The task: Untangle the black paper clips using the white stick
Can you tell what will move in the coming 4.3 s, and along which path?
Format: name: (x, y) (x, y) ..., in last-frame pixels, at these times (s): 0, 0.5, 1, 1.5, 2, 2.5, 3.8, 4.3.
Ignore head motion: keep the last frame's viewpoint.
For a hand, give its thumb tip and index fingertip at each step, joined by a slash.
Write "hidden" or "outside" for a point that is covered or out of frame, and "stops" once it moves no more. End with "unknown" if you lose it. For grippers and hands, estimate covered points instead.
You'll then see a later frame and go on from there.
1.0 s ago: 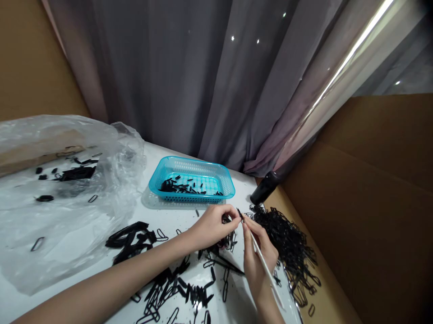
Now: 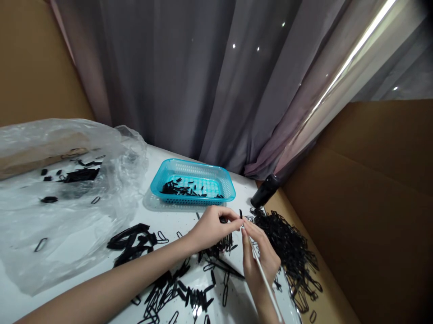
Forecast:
white stick tool: (264, 275) (263, 275) (264, 265) (265, 260) (284, 250) (283, 247) (272, 249) (277, 250)
tangled bunch of black clips: (220, 242) (220, 243) (218, 247) (216, 251) (206, 284) (202, 265) (221, 254) (220, 252)
left hand: (242, 222)/(243, 228) (239, 223)/(241, 227) (234, 230)/(235, 233) (234, 235)/(234, 236) (231, 284)/(234, 288) (234, 254)/(229, 260) (239, 232)/(231, 237) (237, 244)/(229, 246)
right hand: (244, 234)/(240, 227) (244, 233)/(241, 226) (247, 231)/(244, 222) (253, 226)/(252, 219) (264, 220)/(263, 218) (259, 221)/(255, 223) (250, 239)/(246, 244) (256, 234)/(252, 237)

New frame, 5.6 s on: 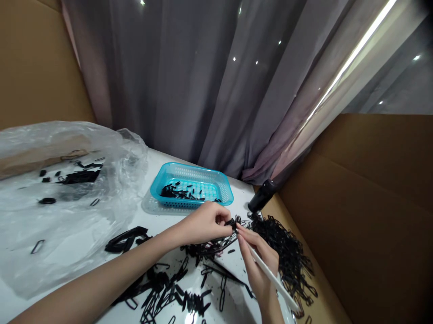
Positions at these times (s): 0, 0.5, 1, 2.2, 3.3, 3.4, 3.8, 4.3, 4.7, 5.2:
white stick tool: (271, 274) (264, 275) (281, 267) (286, 264) (271, 279) (269, 282) (272, 278) (280, 280) (277, 281) (282, 278)
tangled bunch of black clips: (213, 244) (213, 246) (219, 242) (221, 244) (220, 261) (219, 262) (220, 262) (219, 261) (220, 258) (219, 254)
left hand: (230, 229)/(219, 230) (230, 229)/(222, 231) (234, 226)/(224, 229) (236, 225)/(225, 230) (245, 231)/(240, 243) (244, 232)/(238, 245) (242, 239)/(237, 251) (248, 225)/(246, 243) (248, 223)/(244, 242) (243, 213)/(241, 221)
right hand: (240, 240)/(236, 234) (240, 237)/(236, 230) (255, 233)/(252, 230) (260, 228)/(256, 224) (250, 239)/(245, 233) (250, 238)/(245, 232) (255, 235)/(252, 229) (256, 239)/(255, 232) (254, 239)/(252, 233) (255, 236)/(253, 231)

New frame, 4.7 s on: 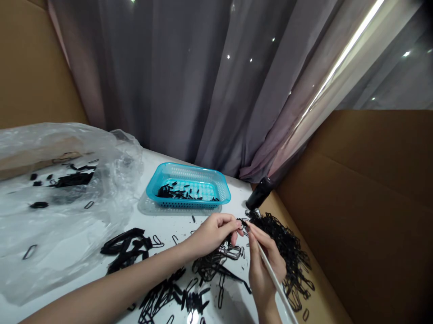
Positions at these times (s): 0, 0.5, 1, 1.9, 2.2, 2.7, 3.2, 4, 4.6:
white stick tool: (273, 276) (278, 274) (271, 264) (273, 266) (269, 263) (281, 277) (228, 323) outside outside
tangled bunch of black clips: (216, 257) (217, 253) (217, 254) (221, 269) (218, 271) (202, 290) (183, 310) (166, 309) (166, 301)
left hand: (245, 221)/(240, 239) (239, 211)/(238, 219) (241, 220)/(239, 228) (248, 230)/(248, 237) (249, 233)/(248, 242) (246, 236)/(245, 242) (193, 290)/(204, 286) outside (169, 318)/outside
right hand: (251, 236)/(249, 230) (252, 233)/(249, 228) (253, 223)/(239, 233) (254, 227)/(245, 237) (254, 228)/(244, 229) (255, 229)/(243, 231) (208, 268)/(204, 296) (185, 302)/outside (180, 309)/outside

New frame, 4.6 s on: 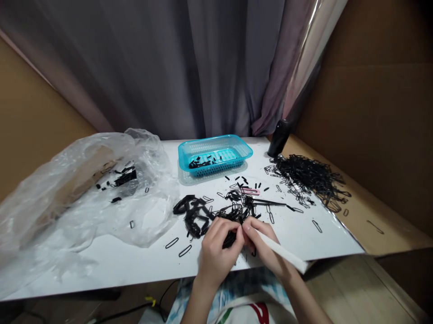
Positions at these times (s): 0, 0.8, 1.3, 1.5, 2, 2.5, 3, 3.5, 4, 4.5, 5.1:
white stick tool: (279, 250) (284, 245) (294, 246) (294, 246) (291, 249) (288, 255) (289, 260) (285, 267) (290, 265) (290, 259) (306, 255)
tangled bunch of black clips: (232, 222) (235, 221) (237, 227) (237, 227) (236, 227) (234, 230) (239, 229) (237, 229) (236, 224) stops
left hand: (239, 230)/(242, 234) (241, 231)/(247, 231) (232, 222)/(236, 221) (236, 223)/(238, 227) (238, 229)/(242, 231) (240, 231)/(242, 235) (244, 238)/(248, 244) (241, 237)/(245, 238) (246, 239)/(253, 240) (245, 237)/(250, 238) (245, 252)/(252, 256)
right hand: (244, 223)/(250, 243) (246, 225)/(255, 245) (251, 227)/(260, 248) (252, 227)/(261, 248) (249, 229)/(257, 252) (246, 233)/(253, 258) (250, 226)/(256, 252) (247, 228)/(253, 249) (253, 224)/(258, 247) (251, 226)/(258, 247) (271, 212)/(265, 230)

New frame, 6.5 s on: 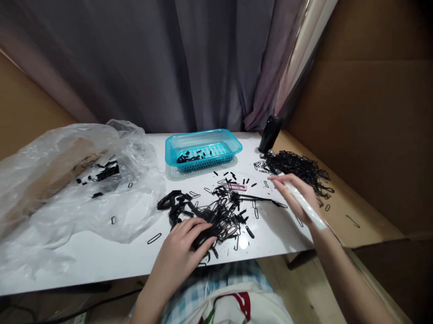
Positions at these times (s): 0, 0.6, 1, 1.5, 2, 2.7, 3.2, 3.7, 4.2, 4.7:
white stick tool: (302, 202) (300, 246) (239, 224) (276, 226) (262, 236) (250, 223) (253, 220) (238, 260) (243, 239) (282, 203)
tangled bunch of black clips: (212, 222) (188, 196) (200, 176) (204, 176) (197, 180) (203, 194) (207, 190) (181, 194) (165, 198) (241, 191)
left hand: (209, 235)/(212, 227) (179, 176)/(180, 169) (202, 127)/(204, 124) (206, 110)/(201, 112) (206, 123)/(203, 125) (202, 147)/(201, 148) (202, 150)/(196, 152) (170, 147)/(169, 156) (148, 144)/(144, 175) (203, 194)/(206, 183)
right hand: (276, 183)/(272, 183) (265, 213)/(262, 217) (212, 213)/(214, 189) (249, 194)/(242, 200) (233, 209)/(247, 192) (215, 204)/(221, 203) (226, 199)/(226, 196) (203, 225)/(205, 222) (222, 215)/(222, 204) (252, 180)/(245, 178)

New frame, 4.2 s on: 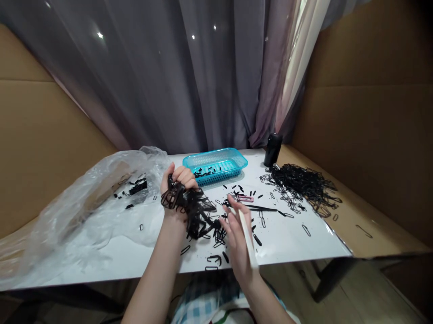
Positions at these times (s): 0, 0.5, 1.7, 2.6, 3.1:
white stick tool: (247, 236) (281, 207) (277, 240) (292, 239) (287, 262)
tangled bunch of black clips: (187, 202) (246, 198) hidden hidden hidden
dense black strip of clips: (195, 224) (195, 224) (190, 213) (149, 176) (172, 205)
left hand: (177, 162)/(173, 184) (214, 198)/(216, 190) (179, 219)/(181, 213) (147, 173)/(154, 173) (171, 215)/(167, 206)
right hand: (230, 216)/(230, 208) (254, 188)/(248, 187) (256, 226)/(256, 226) (266, 218)/(269, 221) (265, 240)/(266, 243)

